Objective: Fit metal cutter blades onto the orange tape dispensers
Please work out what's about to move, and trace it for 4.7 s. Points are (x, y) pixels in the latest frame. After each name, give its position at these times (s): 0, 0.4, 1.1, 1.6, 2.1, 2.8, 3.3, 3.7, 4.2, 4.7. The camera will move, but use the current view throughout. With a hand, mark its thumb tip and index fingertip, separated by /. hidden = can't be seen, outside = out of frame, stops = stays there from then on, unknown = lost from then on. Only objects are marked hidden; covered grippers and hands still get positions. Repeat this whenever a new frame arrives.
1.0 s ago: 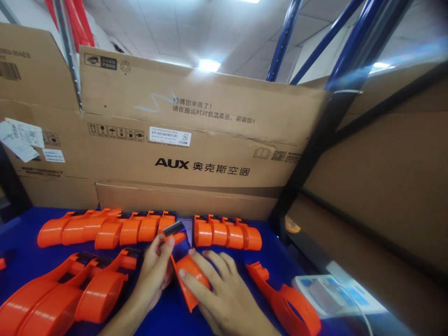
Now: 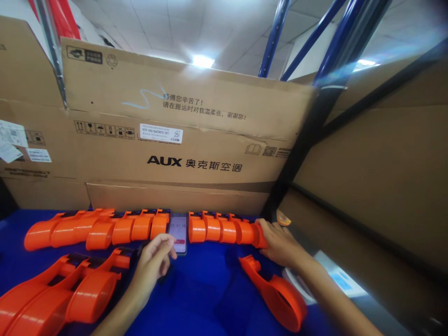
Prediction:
orange tape dispenser: (277, 295) (277, 295) (277, 285) (178, 262) (125, 252) (131, 258) (147, 266) (159, 272) (165, 275) (160, 282)
metal cutter blade: hidden hidden hidden hidden (145, 272) hidden hidden (190, 229) (191, 226) (189, 234)
left hand: (172, 238)/(175, 240) (171, 238)/(174, 239) (172, 238)/(174, 244) (172, 240)/(173, 228) (119, 224)/(135, 224) (127, 224)/(145, 232) unknown
right hand: (266, 247)/(256, 227) (268, 252)/(266, 242) (288, 267)/(290, 276) (181, 257)/(181, 253) (228, 262)/(229, 259) (164, 265)/(163, 265) (162, 260)/(161, 257) (197, 222)/(196, 227) (199, 225)/(197, 224) (196, 238)/(194, 234)

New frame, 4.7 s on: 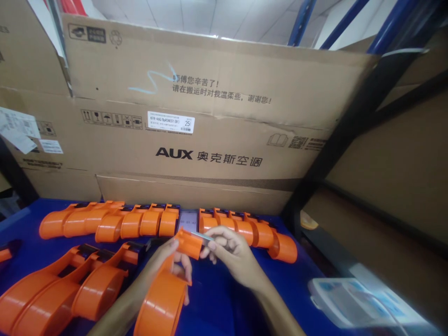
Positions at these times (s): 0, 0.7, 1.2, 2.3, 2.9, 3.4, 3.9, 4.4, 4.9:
orange tape dispenser: (166, 291) (151, 279) (153, 276) (180, 295) (177, 290) (176, 291) (177, 290) (181, 295) (182, 296)
metal cutter blade: (199, 236) (168, 215) (166, 214) (188, 233) hidden hidden hidden hidden hidden
small blue plastic piece: hidden hidden hidden hidden hidden hidden (213, 255) (208, 238) (201, 251)
left hand: (181, 239)/(189, 271) (159, 227)/(166, 245) (159, 224)/(167, 247) (187, 246)/(191, 246) (184, 243)/(183, 248) (184, 242)/(185, 247) (183, 242)/(184, 247) (188, 245)/(189, 244) (189, 245)/(191, 245)
right hand: (208, 241)/(205, 235) (193, 265)/(178, 259) (182, 269)/(178, 269) (209, 239)/(206, 238) (234, 266)/(230, 267) (217, 273)/(211, 260) (215, 266)/(210, 258) (209, 244)/(201, 233) (203, 254)/(207, 258)

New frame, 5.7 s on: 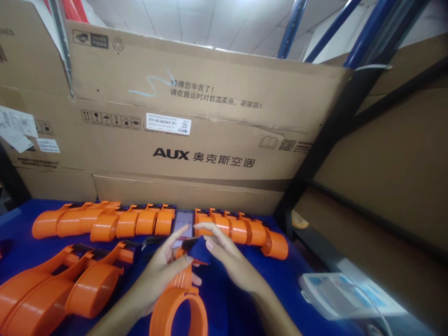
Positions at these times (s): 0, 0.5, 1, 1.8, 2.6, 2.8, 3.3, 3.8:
orange tape dispenser: (178, 306) (178, 307) (167, 291) (178, 284) (188, 270) (188, 270) (188, 270) (167, 243)
small blue plastic piece: (199, 250) (192, 253) (165, 232) (166, 233) (169, 230) (171, 231) (169, 234) hidden
blue plastic block: hidden hidden hidden (198, 234) (191, 238) (190, 240) (189, 242) (191, 248)
left hand: (193, 251)/(188, 226) (192, 252)/(195, 237) (167, 227)/(184, 228) (166, 230)/(186, 225) (171, 230)/(170, 220) (174, 231)/(173, 221) (169, 234)/(171, 217) (180, 241)/(172, 224)
right hand: (206, 238)/(198, 226) (198, 242)/(200, 243) (198, 283)/(200, 278) (199, 245)/(196, 227) (199, 250)/(194, 229) (197, 252)/(189, 233) (193, 258)/(189, 232) (195, 260)/(192, 237)

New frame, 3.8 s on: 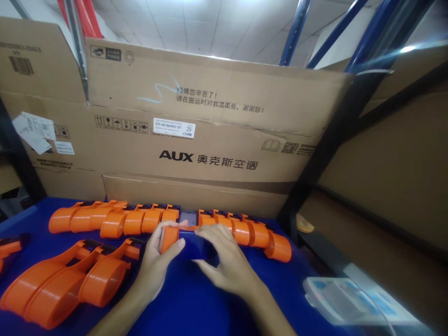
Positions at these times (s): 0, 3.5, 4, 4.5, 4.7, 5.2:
orange tape dispenser: (171, 240) (286, 309) stops
orange tape dispenser: (101, 217) (101, 217) (103, 214) (117, 213) (163, 286) (173, 269)
left hand: (183, 239)/(176, 223) (83, 280)/(104, 237) (95, 223)/(113, 203) (101, 233)/(120, 197) (142, 305)/(168, 270) (179, 228)/(182, 219)

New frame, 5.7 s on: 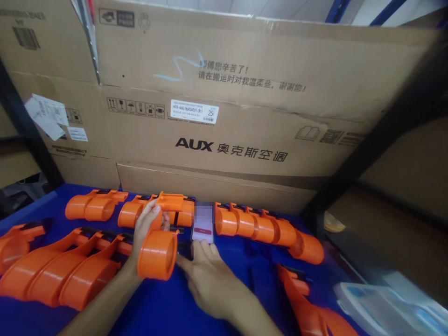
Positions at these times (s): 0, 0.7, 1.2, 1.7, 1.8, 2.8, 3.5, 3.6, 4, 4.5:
orange tape dispenser: (158, 246) (170, 261) (182, 272) (186, 275) (186, 275) (167, 266) (166, 267) (167, 267) (194, 281) (192, 284)
metal cutter blade: hidden hidden (217, 220) (216, 221) (216, 221) (185, 208) (184, 209) (185, 210) (198, 221) (202, 226)
black plastic blade cover: (176, 245) (176, 245) (176, 245) (176, 245) (176, 245) (176, 245) (197, 235) (200, 233) (212, 226) (199, 231)
left hand: (163, 204)/(158, 206) (177, 215)/(173, 214) (188, 223)/(187, 218) (189, 224)/(188, 219) (189, 225)/(188, 219) (176, 215)/(176, 213) (174, 215)/(173, 218) (176, 215)/(174, 215) (196, 230)/(191, 218) (198, 234)/(198, 222)
right hand: (190, 269)/(175, 251) (211, 244)/(209, 247) (225, 215)/(220, 226) (225, 215)/(221, 225) (224, 215)/(220, 226) (232, 229)/(229, 241) (193, 262)/(188, 262) (199, 261)/(192, 259) (219, 233)/(211, 222) (226, 232)/(215, 229)

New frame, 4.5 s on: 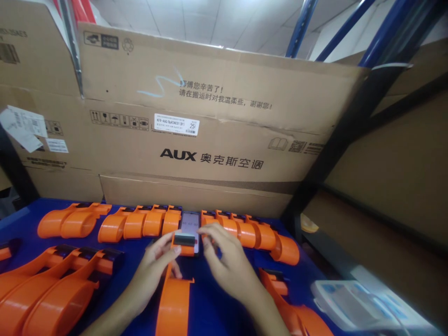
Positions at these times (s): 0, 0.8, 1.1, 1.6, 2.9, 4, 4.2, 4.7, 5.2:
orange tape dispenser: (174, 296) (166, 296) (168, 299) (170, 300) (170, 296) (170, 294) (166, 299) (172, 311) (177, 308)
small blue plastic piece: hidden hidden hidden (204, 259) (192, 253) (187, 267) (187, 243) (190, 251) (187, 257)
black plastic blade cover: (184, 240) (181, 240) (184, 244) (185, 247) (180, 242) (177, 239) (174, 238) hidden hidden
left hand: (181, 243)/(183, 231) (183, 244)/(184, 234) (186, 250)/(185, 236) (186, 253)/(185, 236) (184, 249)/(181, 238) (181, 246)/(177, 233) (181, 245)/(174, 224) (189, 257)/(195, 250) (190, 258)/(195, 249)
right hand: (208, 239)/(198, 237) (234, 251)/(235, 257) (232, 260)/(228, 262) (211, 272)/(201, 253) (193, 256)/(199, 263) (189, 260)/(191, 259) (199, 244)/(197, 240) (198, 244)/(191, 229) (191, 255)/(195, 246)

